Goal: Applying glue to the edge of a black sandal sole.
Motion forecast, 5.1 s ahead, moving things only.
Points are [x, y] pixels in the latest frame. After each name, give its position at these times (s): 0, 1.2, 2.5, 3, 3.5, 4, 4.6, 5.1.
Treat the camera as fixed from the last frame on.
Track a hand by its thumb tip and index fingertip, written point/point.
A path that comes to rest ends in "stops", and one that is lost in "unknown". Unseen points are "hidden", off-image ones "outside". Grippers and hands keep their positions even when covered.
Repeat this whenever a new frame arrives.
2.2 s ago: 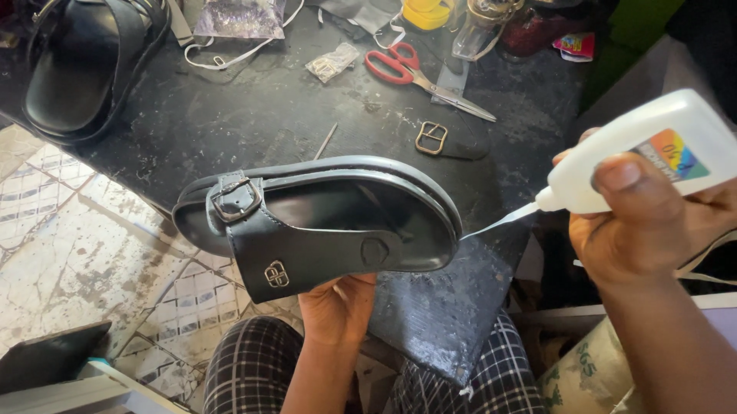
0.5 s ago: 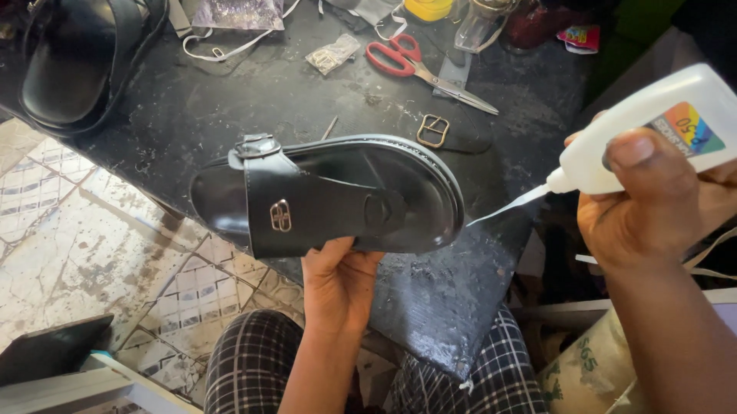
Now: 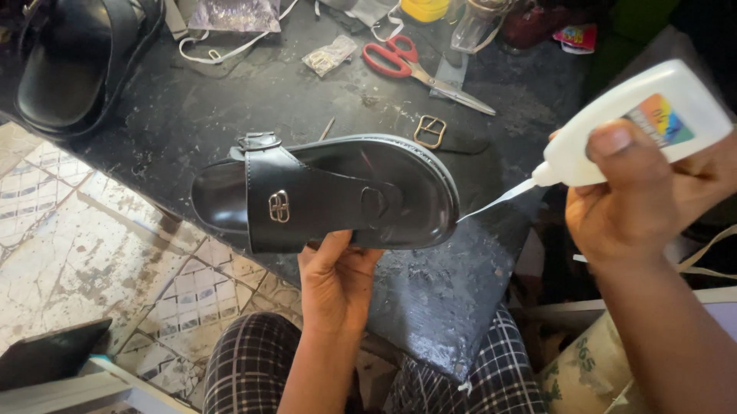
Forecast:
black buckled thong sandal: [325, 195] [322, 203] [321, 200] [316, 206] [309, 212] [286, 216] [308, 279] [299, 288]
white glue bottle with long nozzle: [631, 128] [609, 140] [617, 138] [624, 70] [568, 89] [724, 88] outside outside
left hand: [345, 222]/[340, 200] [340, 225]/[342, 206] [337, 224]/[342, 207] [332, 244]/[329, 216] [328, 246]/[322, 221] [306, 252]/[294, 216] [303, 314]/[331, 262] [298, 319]/[329, 255]
right hand: [609, 130]/[609, 133] [590, 142]/[585, 144] [599, 138]/[587, 149] [659, 43]/[595, 82] [584, 68]/[560, 89] outside/[685, 57] outside outside

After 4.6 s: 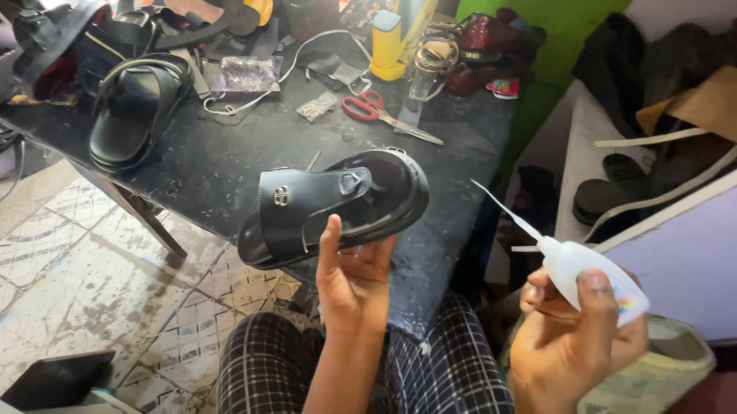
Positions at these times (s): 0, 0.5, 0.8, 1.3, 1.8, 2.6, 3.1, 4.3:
white glue bottle with long nozzle: [592, 282] [528, 278] [514, 258] [506, 252] [511, 259] [511, 284] [505, 292] [534, 275]
right hand: [590, 276]/[564, 265] [509, 263]/[518, 255] [497, 241]/[512, 236] [487, 235]/[502, 239] [487, 243]/[505, 241] [485, 268]/[500, 266] [484, 285]/[491, 272] [515, 260]/[513, 266]

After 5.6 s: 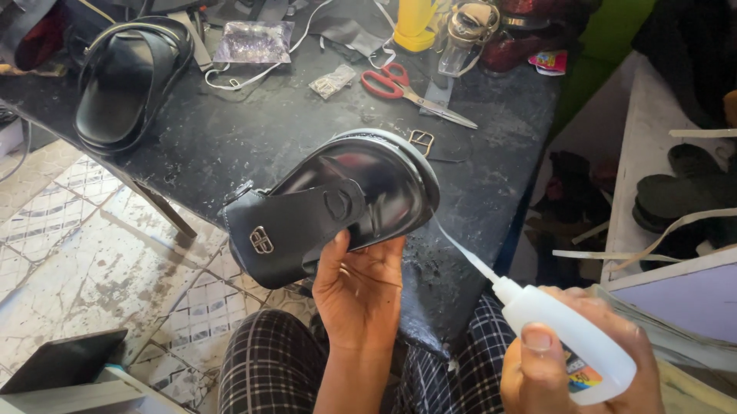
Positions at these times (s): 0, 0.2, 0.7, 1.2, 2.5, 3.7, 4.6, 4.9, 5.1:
black buckled thong sandal: [333, 209] [328, 209] [324, 208] [325, 206] [300, 238] [408, 287] [408, 266] [409, 257] [410, 253]
white glue bottle with long nozzle: [567, 343] [571, 346] [545, 344] [569, 343] [565, 249] outside outside outside outside
left hand: [342, 232]/[342, 204] [339, 229]/[340, 205] [334, 226]/[338, 204] [335, 228]/[339, 204] [330, 228]/[330, 208] [464, 317]/[461, 265] [452, 283]/[451, 251] [447, 281]/[446, 253] [444, 278]/[442, 251]
right hand: [526, 332]/[537, 335] [531, 320]/[559, 308] [510, 327]/[534, 313] [530, 328]/[548, 306] [574, 245]/[561, 258] outside outside outside outside

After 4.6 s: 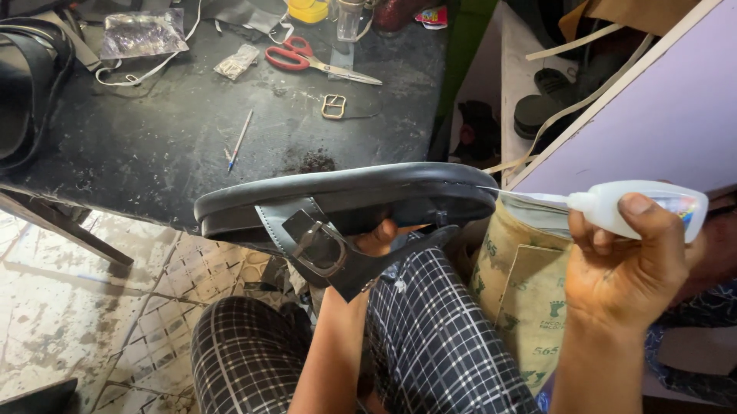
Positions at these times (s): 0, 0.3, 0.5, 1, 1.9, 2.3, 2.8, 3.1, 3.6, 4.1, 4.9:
black buckled thong sandal: [344, 213] [344, 205] [345, 203] [343, 201] [340, 194] [339, 192] [335, 188] [336, 186] [314, 191] [313, 194] [318, 188]
white glue bottle with long nozzle: [638, 210] [652, 209] [639, 209] [632, 209] [604, 208] [606, 210] [623, 207] [657, 173] [655, 106] [644, 104] [631, 102]
left hand: [385, 217]/[379, 193] [380, 217]/[376, 195] [378, 216]/[373, 196] [370, 217]/[358, 195] [353, 210]/[362, 177] [341, 210]/[361, 176] [333, 214]/[358, 176] [339, 211]/[352, 166] [316, 215]/[332, 182] [307, 226]/[330, 184] [312, 221]/[334, 181]
right hand: [634, 201]/[628, 222] [644, 200]/[644, 216] [630, 204]/[630, 223] [626, 204]/[624, 219] [599, 203]/[597, 217] [602, 199]/[594, 216] [611, 199]/[606, 217] [663, 183]/[653, 218] [679, 119]/[660, 162] [673, 123]/[657, 177] [627, 119]/[634, 158]

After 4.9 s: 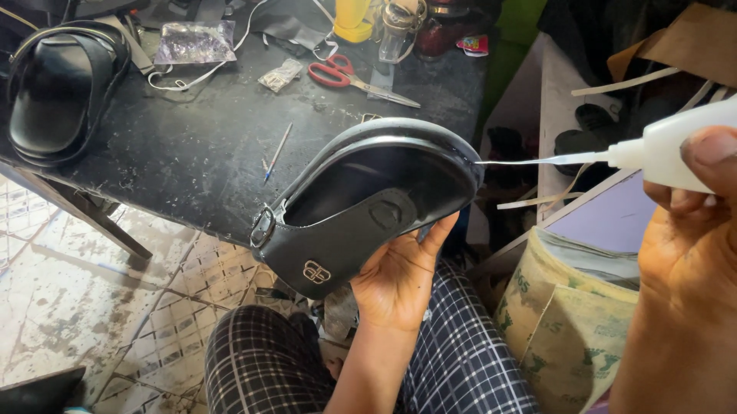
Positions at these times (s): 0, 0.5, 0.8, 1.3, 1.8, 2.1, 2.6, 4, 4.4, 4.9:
black buckled thong sandal: [364, 202] [366, 201] [369, 201] [368, 199] [367, 195] [366, 196] [364, 197] [360, 194] [323, 195] [301, 191]
white glue bottle with long nozzle: [693, 147] [691, 142] [687, 142] [687, 142] [676, 150] [674, 156] [672, 157] [658, 160] [568, 153] [440, 154]
left hand: [357, 234]/[379, 197] [367, 230]/[380, 203] [371, 229]/[382, 209] [373, 226]/[384, 200] [372, 220]/[384, 195] [369, 223]/[381, 193] [373, 219]/[380, 195] [368, 220]/[374, 188] [333, 220]/[341, 186] [310, 214]/[319, 188]
right hand: [688, 164]/[692, 202] [687, 158]/[687, 204] [681, 153]/[676, 198] [682, 161]/[676, 203] [670, 176]/[668, 212] [670, 177]/[671, 211] [665, 179]/[662, 214] [656, 185]/[644, 204] [560, 170]/[561, 155] [432, 154]/[443, 149]

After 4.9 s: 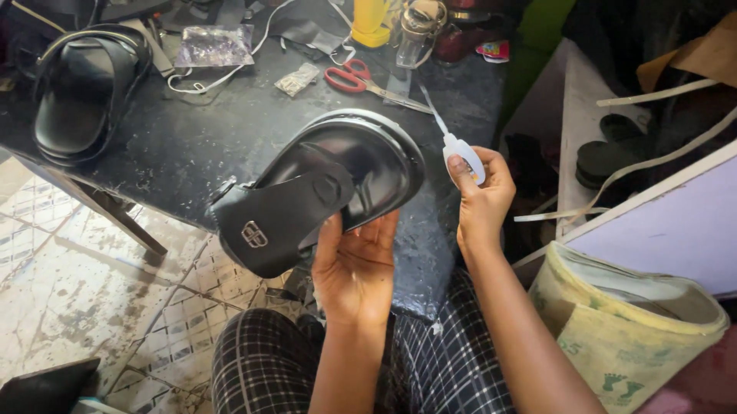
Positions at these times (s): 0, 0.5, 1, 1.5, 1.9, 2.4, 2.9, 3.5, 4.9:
black buckled thong sandal: [319, 192] [326, 196] [325, 197] [332, 198] [340, 199] [338, 200] [332, 205] [330, 200] [321, 195]
white glue bottle with long nozzle: [463, 160] [442, 174] [439, 186] [426, 195] stops
left hand: [327, 216]/[337, 190] [333, 225]/[344, 198] [324, 230]/[337, 204] [331, 235]/[339, 204] [337, 234]/[349, 209] [351, 247]/[332, 219] [338, 263]/[344, 235] [349, 256]/[335, 220] [330, 221]/[335, 203]
right hand: [452, 157]/[464, 152] [440, 168]/[467, 147] [423, 187]/[445, 167] [492, 205]/[517, 183] [495, 269]/[495, 235] [507, 219]/[482, 202] [487, 207]/[504, 167] [458, 209]/[467, 168] [458, 239]/[476, 203]

